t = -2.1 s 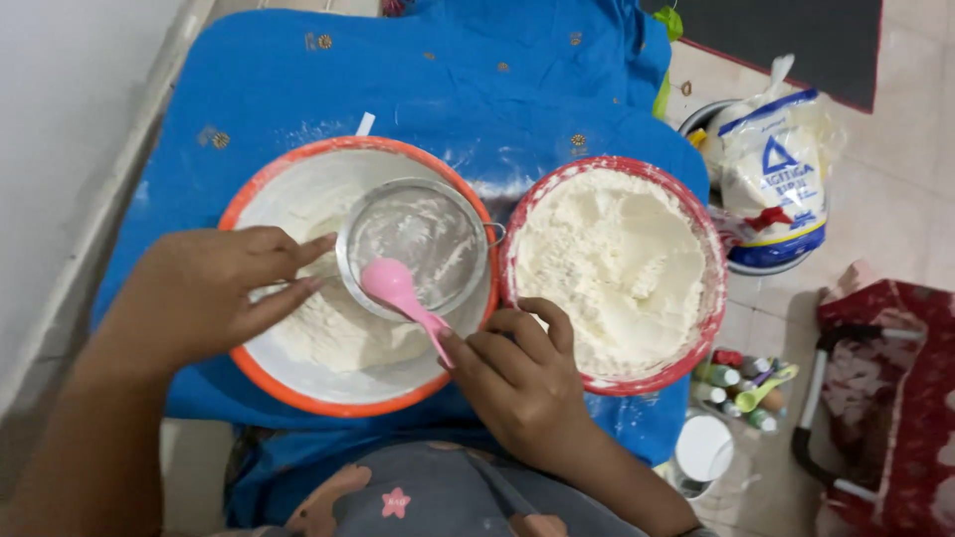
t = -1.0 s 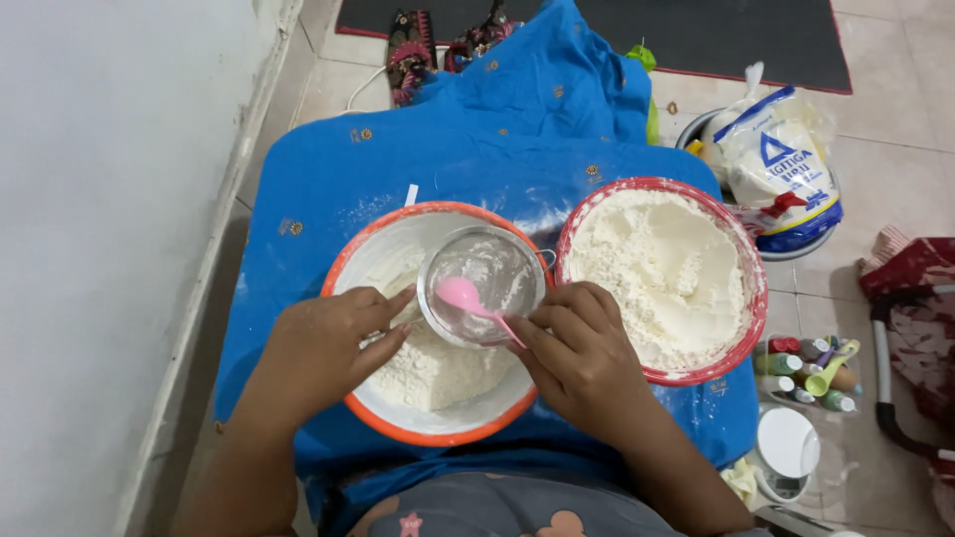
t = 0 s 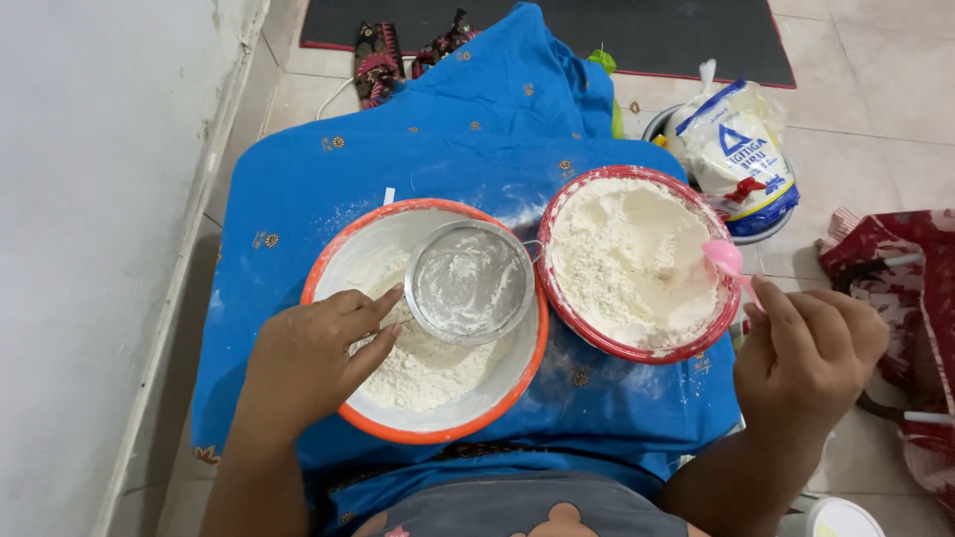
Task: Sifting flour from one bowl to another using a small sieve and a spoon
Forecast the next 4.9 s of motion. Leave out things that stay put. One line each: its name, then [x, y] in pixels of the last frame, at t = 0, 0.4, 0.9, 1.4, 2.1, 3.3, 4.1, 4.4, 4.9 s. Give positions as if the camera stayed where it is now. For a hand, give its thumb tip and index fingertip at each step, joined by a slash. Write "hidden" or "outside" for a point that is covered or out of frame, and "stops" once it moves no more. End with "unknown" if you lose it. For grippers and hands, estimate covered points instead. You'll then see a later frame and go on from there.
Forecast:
pink plastic spoon: [734, 272] [718, 290] [707, 303] [698, 301] [676, 297] [701, 277] [529, 263] [487, 285] [486, 274]
right hand: [766, 301]/[759, 283] [747, 311]/[749, 307] [735, 305]/[743, 314] [725, 301]/[729, 308] [699, 297]/[691, 308] [758, 286]/[739, 277] [540, 268]/[557, 258] [502, 293]/[498, 276] [517, 303]/[509, 280]

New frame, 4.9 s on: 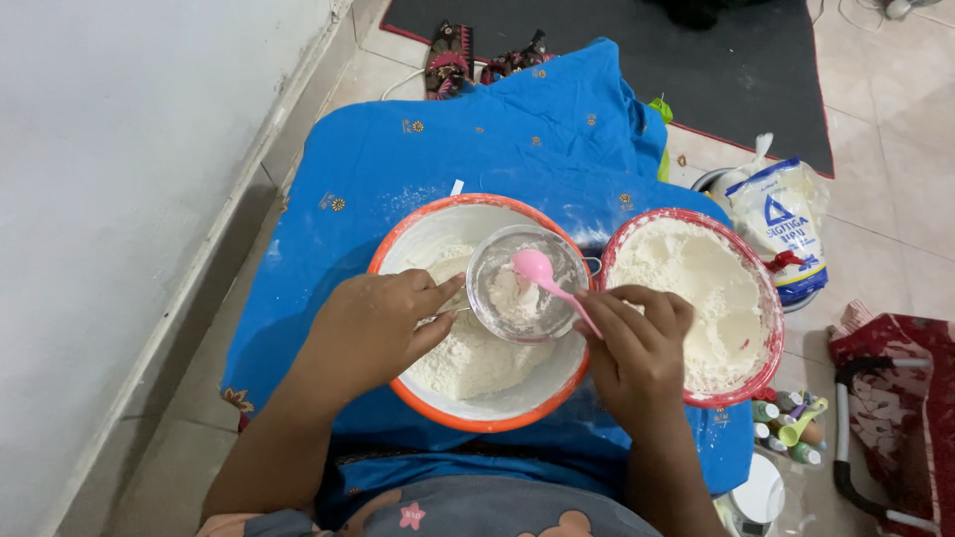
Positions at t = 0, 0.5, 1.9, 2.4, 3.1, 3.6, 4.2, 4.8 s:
pink plastic spoon: [549, 283] [571, 279] [552, 299] [545, 298] [546, 296] [540, 314] [542, 316] [547, 296]
right hand: [574, 317]/[571, 294] [615, 301]/[596, 294] [592, 306]/[581, 296] [575, 317]/[567, 306] [576, 318]/[571, 294] [573, 327]/[561, 317] [576, 325]/[564, 314] [574, 318]/[567, 304]

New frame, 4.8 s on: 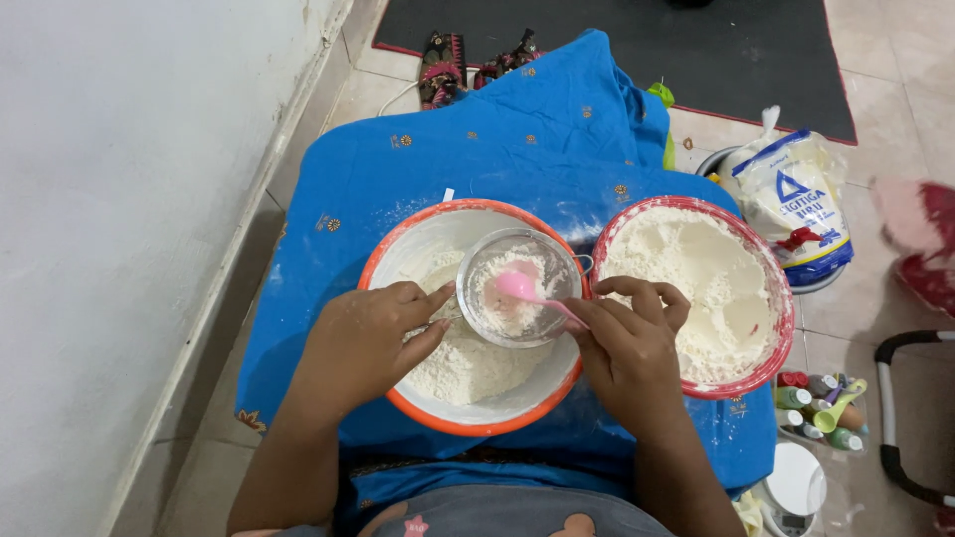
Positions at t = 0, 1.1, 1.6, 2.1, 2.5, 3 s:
pink plastic spoon: [536, 297] [540, 284] [532, 318] [526, 324] [533, 297] [531, 300]

